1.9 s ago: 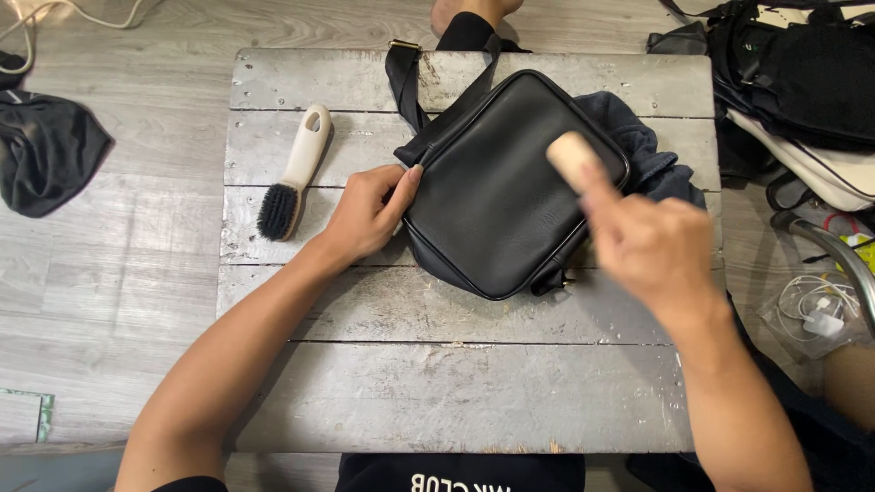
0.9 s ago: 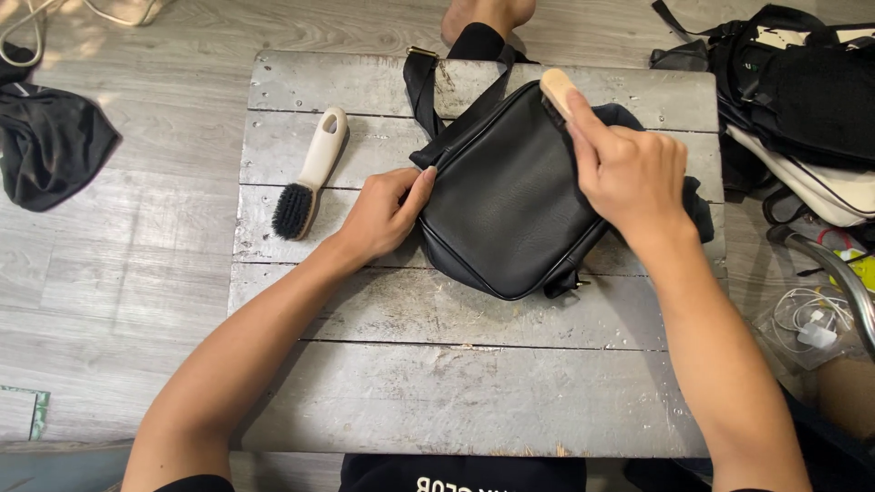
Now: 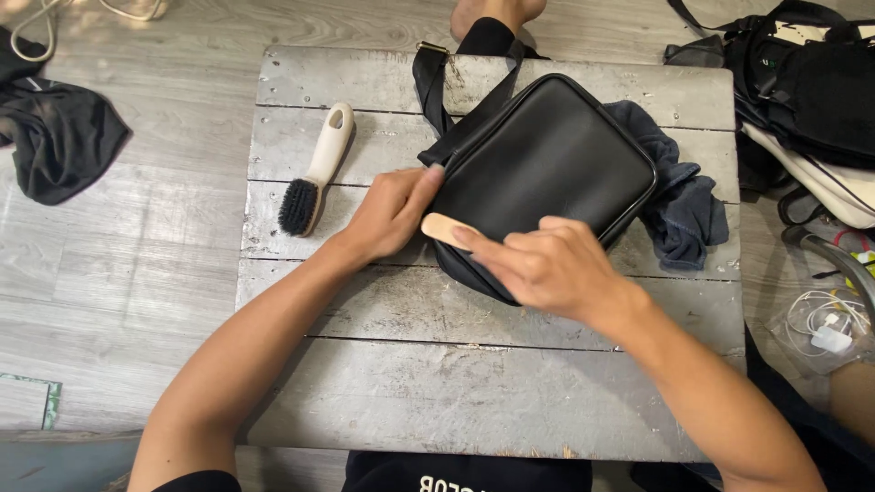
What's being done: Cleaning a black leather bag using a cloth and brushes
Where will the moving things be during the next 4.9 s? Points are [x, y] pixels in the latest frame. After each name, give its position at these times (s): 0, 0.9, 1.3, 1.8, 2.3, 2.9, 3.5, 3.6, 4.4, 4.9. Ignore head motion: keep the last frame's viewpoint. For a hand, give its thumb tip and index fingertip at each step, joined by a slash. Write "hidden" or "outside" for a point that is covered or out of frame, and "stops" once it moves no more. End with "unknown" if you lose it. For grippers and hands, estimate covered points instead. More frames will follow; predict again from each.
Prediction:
small wooden brush: [468, 239] [604, 181] [610, 177] [553, 226] [512, 274] [637, 182] [542, 274] [583, 233] [564, 209] [597, 143]
right hand: [483, 259]/[455, 233] [620, 202]/[608, 168] [618, 197]/[610, 165] [559, 240]/[546, 191] [531, 294]/[506, 262] [648, 198]/[639, 165] [566, 293]/[531, 260] [594, 250]/[556, 222] [574, 218]/[556, 175] [600, 158]/[594, 128]

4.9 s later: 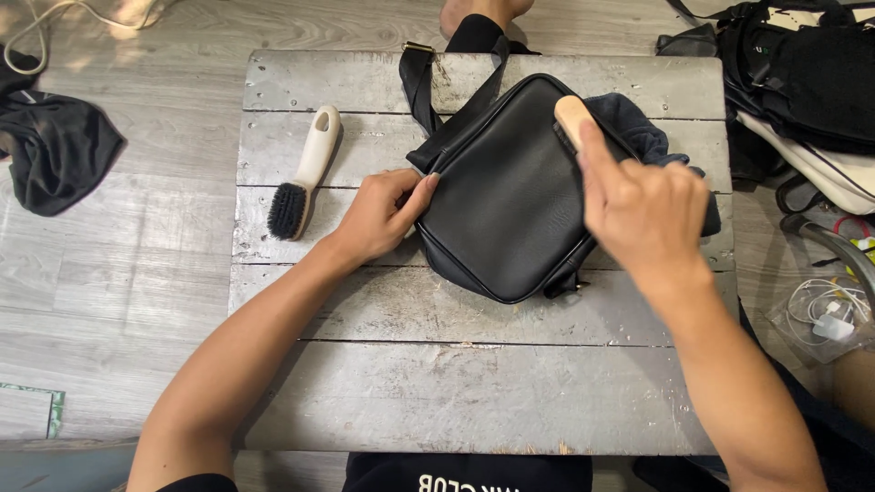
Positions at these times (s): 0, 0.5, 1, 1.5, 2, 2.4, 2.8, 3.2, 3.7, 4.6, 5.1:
small wooden brush: [582, 137] [498, 200] [478, 194] [504, 189] [500, 285] [510, 286] [538, 254] [531, 265] [465, 346] [467, 327] [467, 327]
dark blue-grey cloth: [649, 150] [649, 150] [649, 150] [649, 150] [649, 150] [649, 150] [649, 150] [649, 150] [649, 150] [649, 150] [605, 199]
right hand: [585, 152]/[579, 122] [505, 225]/[505, 225] [486, 207]/[455, 177] [511, 210]/[487, 167] [525, 305]/[492, 279] [539, 286]/[516, 262] [556, 266]/[525, 240] [555, 281]/[523, 251] [482, 358]/[452, 350] [646, 191]/[716, 131] [548, 247]/[532, 235]

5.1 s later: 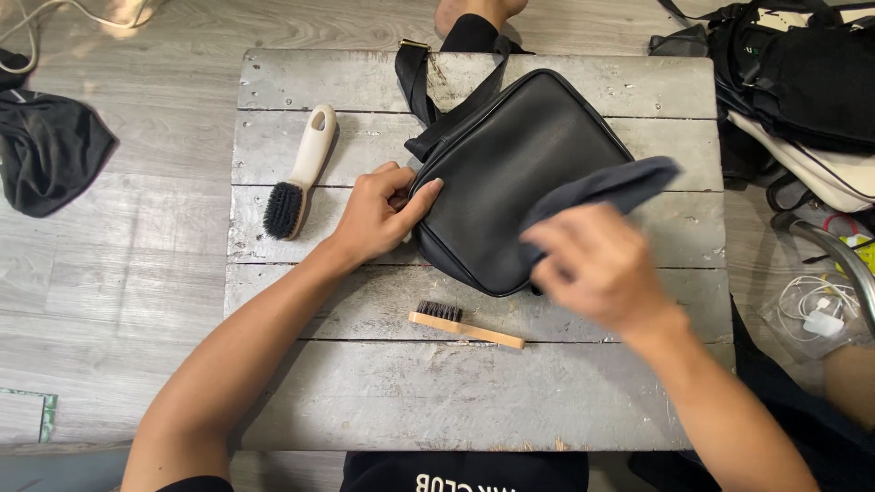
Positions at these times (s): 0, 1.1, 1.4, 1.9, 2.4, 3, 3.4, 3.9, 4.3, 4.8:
black leather bag: [522, 180] [530, 160] [525, 167] [527, 166] [526, 165] [534, 162] [534, 174] stops
dark blue-grey cloth: [599, 198] [443, 189] [510, 71] [527, 91] [559, 124] [515, 235] [585, 192] [667, 141] [672, 169] [672, 169]
left hand: [434, 185]/[409, 208] [426, 203]/[420, 219] [430, 190]/[414, 211] [433, 189]/[422, 206] [435, 192]/[422, 203] [435, 193]/[421, 204] [437, 192]/[422, 203] [425, 175]/[404, 197] [428, 179]/[408, 192] [484, 280]/[510, 245]
right hand: [544, 246]/[527, 234] [450, 229]/[436, 215] [487, 129]/[473, 109] [492, 147]/[483, 132] [509, 180]/[501, 167] [510, 273]/[497, 256] [533, 262]/[527, 253] [667, 169]/[657, 151] [588, 243]/[580, 238] [468, 332]/[460, 310]

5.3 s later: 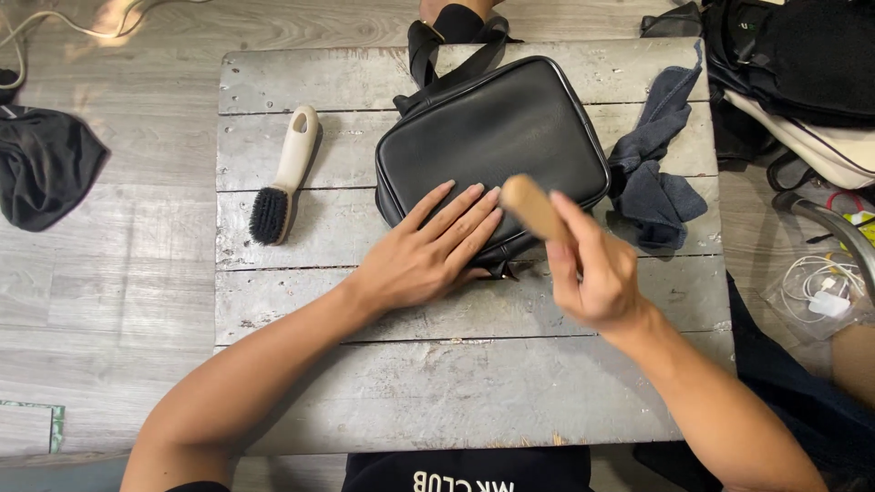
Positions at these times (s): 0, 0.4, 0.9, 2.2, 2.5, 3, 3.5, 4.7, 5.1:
black leather bag: [492, 159] [483, 141] [493, 145] [474, 136] [476, 136] [475, 139] [468, 137] stops
small wooden brush: [544, 221] [539, 210] [516, 228] [572, 162] [573, 163] [502, 218] [586, 153] [482, 219] [495, 206]
left hand: [493, 271]/[503, 216] [464, 231]/[463, 183] [439, 221]/[450, 187] [409, 198]/[420, 170] [409, 197]/[423, 176] stops
right hand: [557, 244]/[556, 198] [550, 235]/[550, 202] [549, 224]/[515, 205] [593, 176]/[585, 170] [592, 195]/[575, 167] [524, 224]/[486, 204] [595, 186]/[588, 157] [517, 229]/[481, 207] [525, 215]/[488, 194]

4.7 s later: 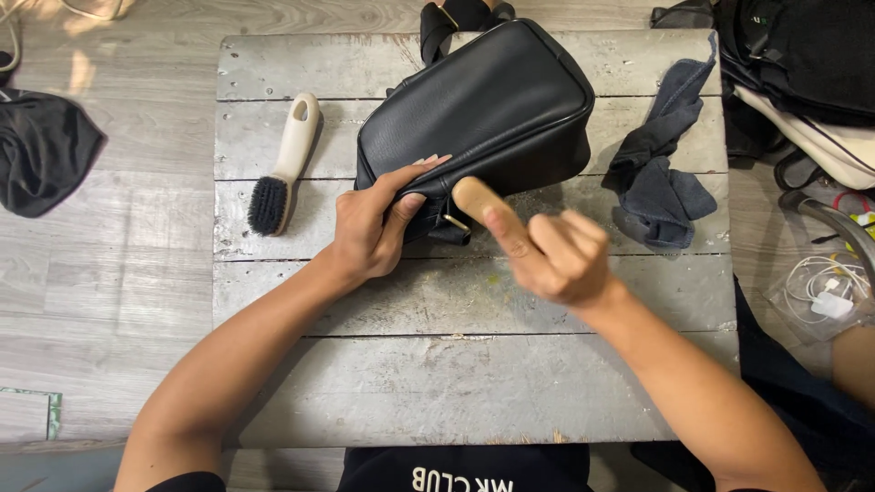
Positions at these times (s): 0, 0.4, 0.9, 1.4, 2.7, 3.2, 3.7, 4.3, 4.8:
black leather bag: [477, 126] [477, 123] [474, 119] [467, 117] [474, 126] [481, 127] [482, 126] [478, 125] [455, 137]
small wooden brush: [489, 213] [504, 200] [587, 142] [508, 258] [476, 313] stops
dark blue-grey cloth: [660, 160] [660, 160] [660, 160] [660, 160] [574, 232] [577, 186] [562, 193] [547, 205] [650, 171]
left hand: [419, 194]/[431, 169] [415, 190]/[430, 169] [420, 186]/[432, 164] [405, 186]/[418, 162] [433, 203]/[444, 172] [446, 209]/[458, 178] [456, 206]/[465, 177] [452, 209]/[461, 180] [453, 227]/[443, 198]
right hand: [524, 225]/[488, 201] [533, 210]/[496, 188] [591, 175]/[585, 139] [527, 260]/[519, 256] [566, 263]/[593, 246] [565, 196]/[550, 189] [508, 228]/[501, 231] [533, 205]/[524, 213] [577, 226]/[581, 206]

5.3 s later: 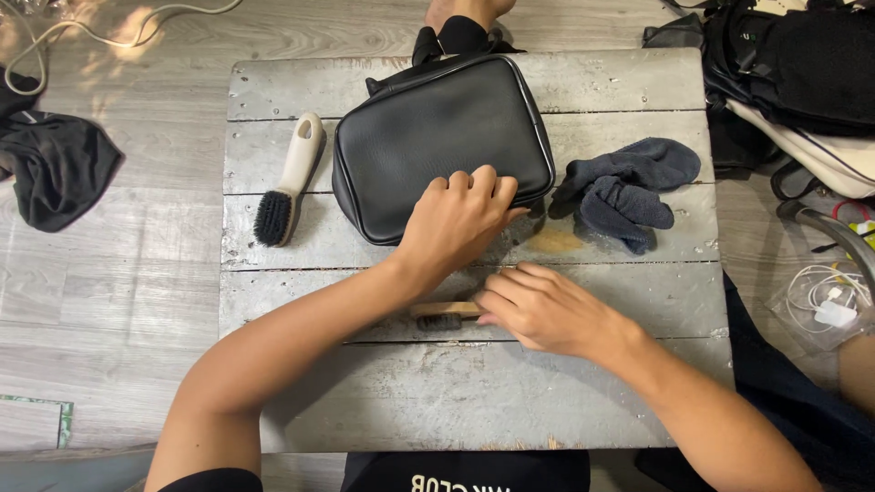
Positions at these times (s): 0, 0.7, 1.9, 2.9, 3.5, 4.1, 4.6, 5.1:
black leather bag: [443, 149] [446, 154] [449, 158] [453, 169] [453, 167] [452, 168] [450, 174] [438, 165]
small wooden brush: [458, 313] [528, 243] [510, 255] [534, 222] [509, 261] [503, 272] [553, 169] [546, 170]
left hand: [520, 206]/[488, 193] [449, 247]/[436, 237] [438, 245]/[431, 235] [438, 256]/[429, 243] [435, 254]/[428, 239] [434, 252]/[427, 240] [448, 270]/[432, 238] [497, 265]/[483, 258]
right hand: [478, 319]/[486, 306] [558, 242]/[537, 234] [541, 261]/[518, 248] [558, 217]/[548, 218] [538, 245]/[521, 242] [539, 253]/[506, 263] [572, 198]/[570, 158] [565, 203]/[561, 163]

